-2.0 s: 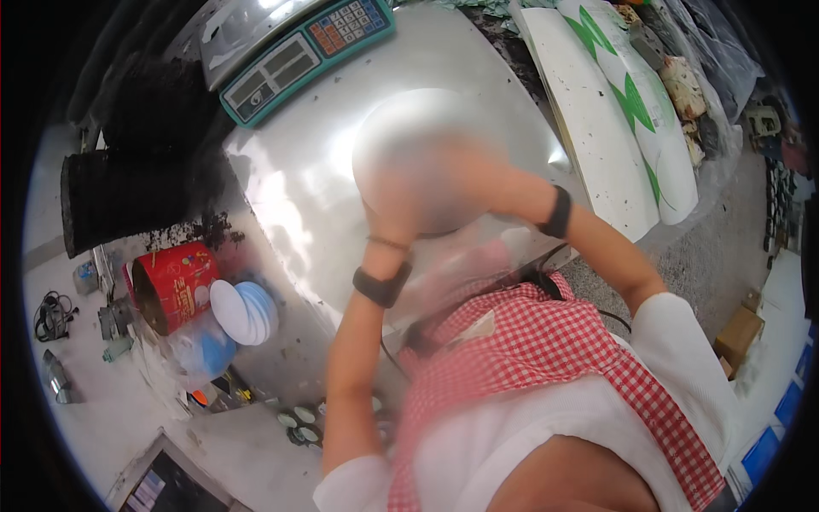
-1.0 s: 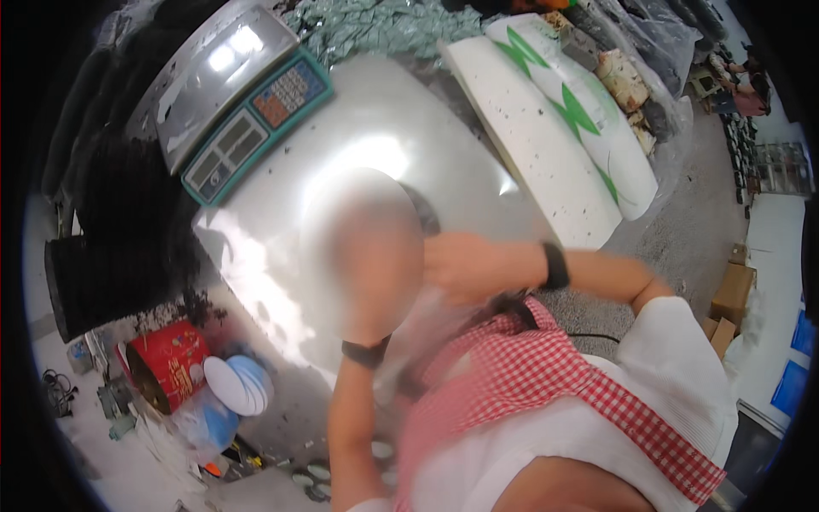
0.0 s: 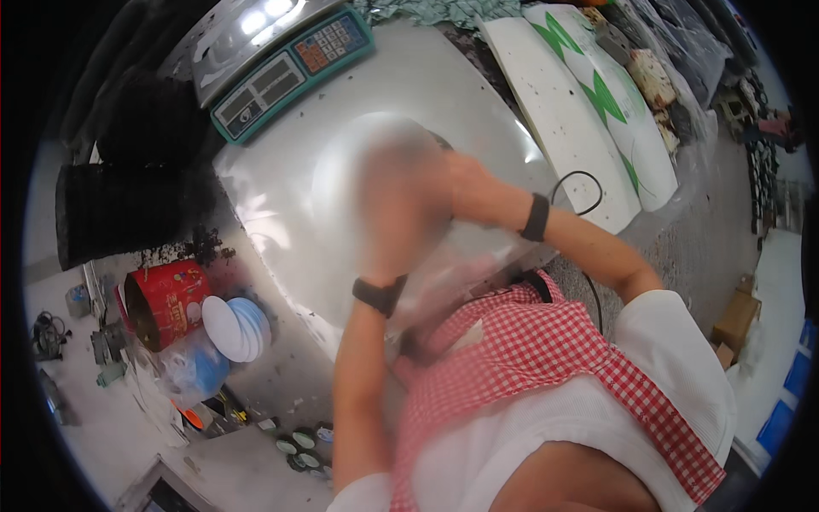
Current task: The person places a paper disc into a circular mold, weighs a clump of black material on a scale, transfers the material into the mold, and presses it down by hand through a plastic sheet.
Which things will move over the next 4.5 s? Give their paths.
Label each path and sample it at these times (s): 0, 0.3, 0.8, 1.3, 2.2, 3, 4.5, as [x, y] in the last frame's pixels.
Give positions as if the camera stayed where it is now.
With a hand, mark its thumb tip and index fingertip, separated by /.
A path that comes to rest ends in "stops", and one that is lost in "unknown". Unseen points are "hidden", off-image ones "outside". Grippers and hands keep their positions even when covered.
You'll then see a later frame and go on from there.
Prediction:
plastic-wrapped black cake: [407, 179] [396, 198] [396, 188] [398, 186] [395, 189] [392, 193] [350, 366]
metal ring mold: [405, 190] [405, 190] [405, 190] [405, 190] [405, 190] [405, 190] [465, 148]
round green and white label: hidden [617, 93] [617, 96] [613, 91] [396, 191] [386, 196] [351, 371]
left hand: [423, 199]/[407, 164] [421, 197]/[406, 161] [416, 184]/[401, 150] [411, 191]/[398, 152] [436, 196]/[406, 153] [343, 206]/[328, 182] [326, 376]/[300, 335]
right hand: [440, 169]/[431, 161] [595, 106]/[606, 96] [607, 108]/[610, 103] [624, 92]/[632, 93] [449, 201]/[415, 203] [383, 200]/[362, 167] [516, 182]/[514, 159]

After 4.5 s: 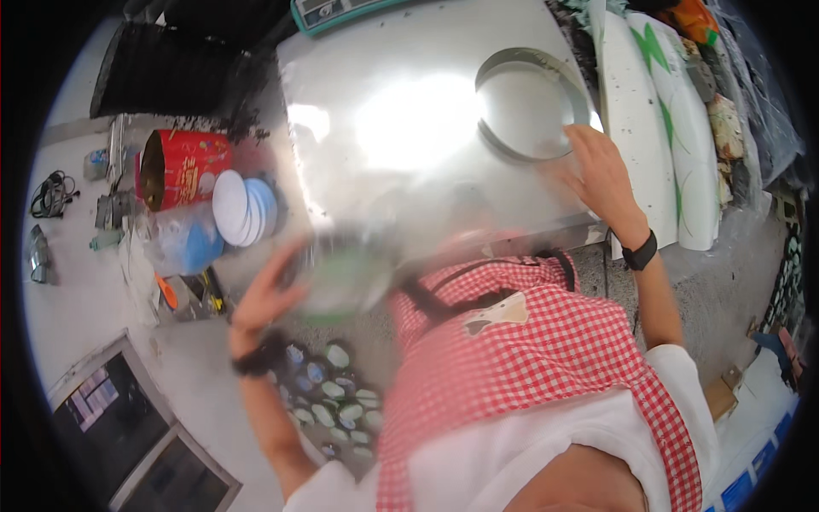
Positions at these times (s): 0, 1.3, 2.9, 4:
metal ring mold: [532, 105] [441, 102] stops
clear plastic sheet: hidden [426, 163] [449, 124] [449, 124]
left hand: [314, 277]/[304, 227] [377, 232]/[374, 227] [441, 117]/[457, 94] [568, 81]/[567, 51]
right hand: [572, 152]/[578, 130] [444, 255]/[419, 234] unknown

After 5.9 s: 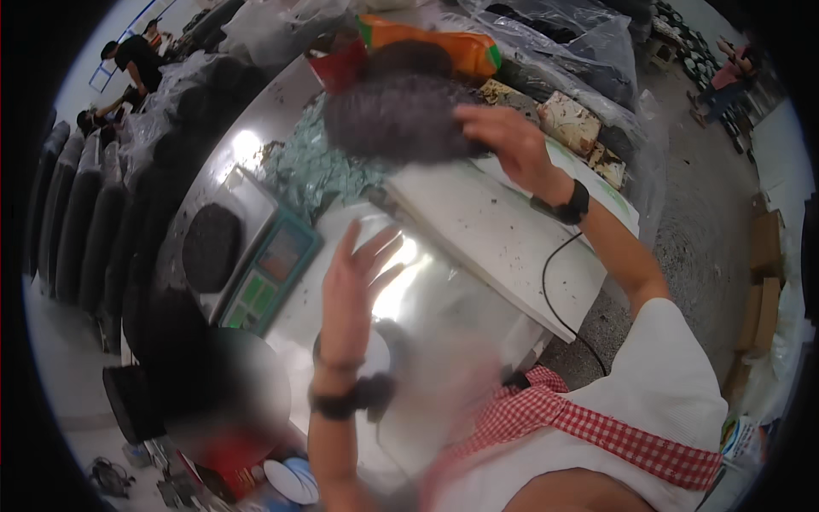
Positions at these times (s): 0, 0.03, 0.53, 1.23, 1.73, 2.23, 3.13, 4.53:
rough black seaweed cake: [211, 243] [211, 243] [211, 243] [201, 209] [239, 163] [414, 144] stops
round black seaweed cake: [404, 119] [399, 160] [365, 209] [219, 237] [206, 252] [197, 261] stops
left hand: [350, 260]/[362, 222] [356, 255]/[367, 222] [312, 341]/[306, 311] [204, 250]/[192, 237] [200, 255]/[191, 240] [227, 386]/[206, 362] [225, 326]/[205, 305] [163, 276]/[157, 259]
right hand: [474, 129]/[469, 107] [473, 155]/[467, 134] [385, 175]/[388, 153] [193, 220]/[194, 209] [245, 129]/[254, 118] [497, 53]/[500, 40] [191, 231]/[170, 212] [341, 97]/[341, 72]

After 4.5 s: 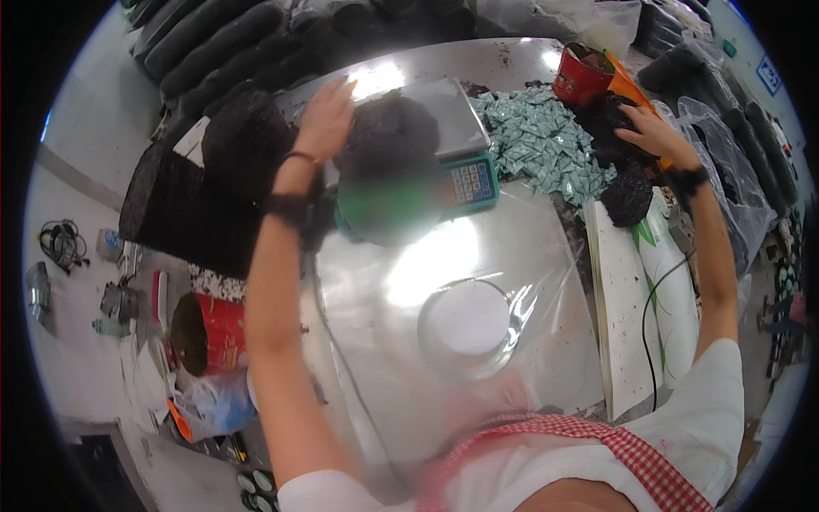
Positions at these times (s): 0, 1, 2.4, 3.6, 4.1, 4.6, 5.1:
white paper disc: [471, 317] [465, 309] [458, 301] hidden hidden hidden hidden
round black seaweed cake: [390, 138] [390, 138] [390, 138] [390, 138] [390, 138] [390, 138] [442, 171]
round black seaweed cake: [390, 128] [373, 135] [612, 263] [463, 318] [458, 317] [473, 345] [473, 345]
left hand: [348, 105]/[354, 86] [506, 335]/[504, 301] [479, 330]/[463, 279] [465, 354]/[449, 297] [465, 360]/[453, 295] [492, 415]/[498, 390] [502, 439]/[510, 412]
right hand: [618, 126]/[623, 107] [388, 174]/[376, 140] [664, 292]/[650, 268] [494, 360]/[466, 316] [478, 341]/[461, 298] [458, 232]/[455, 211] [489, 145]/[478, 145]

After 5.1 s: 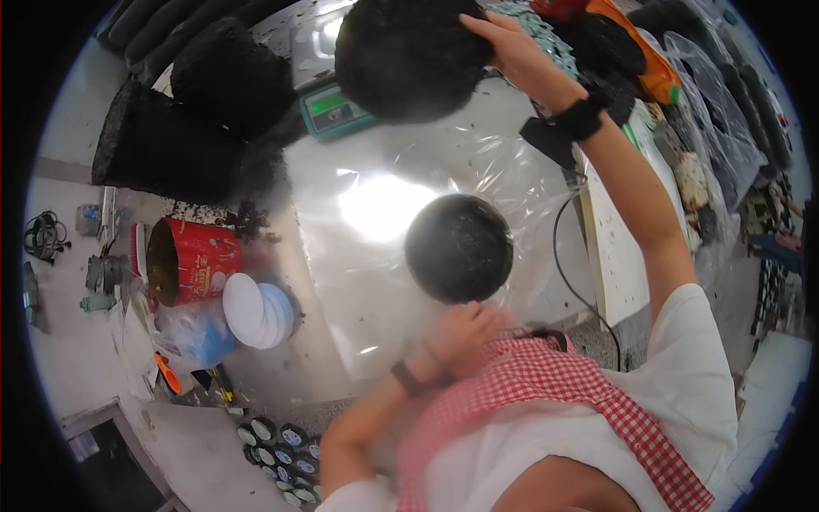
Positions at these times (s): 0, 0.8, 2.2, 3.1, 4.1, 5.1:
clear plastic sheet: [448, 250] [448, 250] [467, 237] stops
round black seaweed cake: [413, 54] [469, 248] [467, 233] stops
left hand: [491, 343]/[498, 312] [494, 260]/[500, 227] [487, 244]/[486, 211] [462, 259]/[473, 233] [444, 276]/[396, 208] [474, 263]/[476, 225]
right hand: [459, 22]/[449, 27] [508, 280]/[492, 267] [526, 199]/[511, 201] [463, 256]/[448, 220] [468, 271]/[442, 240] [478, 276]/[481, 248]

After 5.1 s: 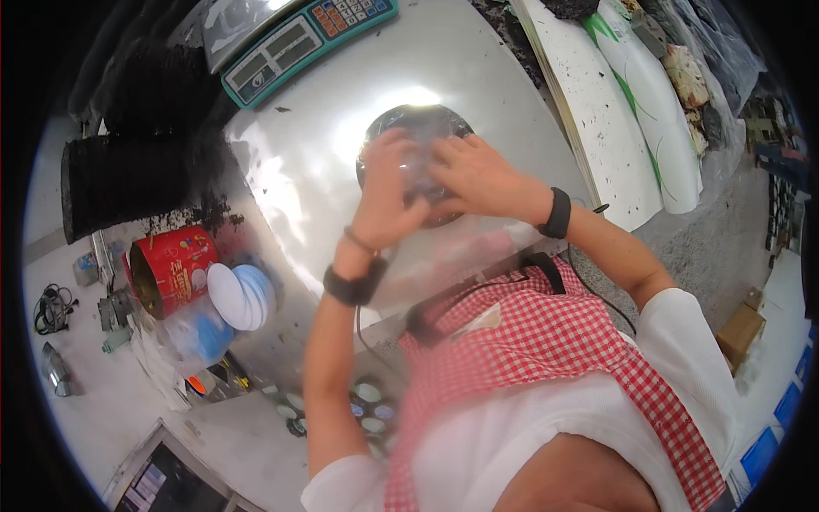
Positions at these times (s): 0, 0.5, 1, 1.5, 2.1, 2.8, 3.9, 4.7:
clear plastic sheet: [416, 164] [396, 157] [397, 161] [402, 167] hidden hidden hidden hidden
round black seaweed cake: [416, 164] [396, 157] [397, 161] [402, 167] [400, 172] hidden [396, 175] [390, 162]
rough black seaweed cake: [571, 6] [571, 6] [571, 6] [571, 6] outside outside hidden hidden
round green and white label: hidden hidden hidden hidden hidden hidden [470, 64] [387, 164]
left hand: [432, 193]/[425, 149] [438, 175]/[397, 127] [436, 166]/[400, 126] [432, 173]/[400, 137] [430, 172]/[411, 134] [425, 175]/[406, 133] [414, 173]/[387, 141] [433, 189]/[406, 150]
right hand: [441, 207]/[437, 174] [455, 119]/[447, 97] outside outside outside outside [533, 84]/[520, 59] [376, 167]/[369, 125]

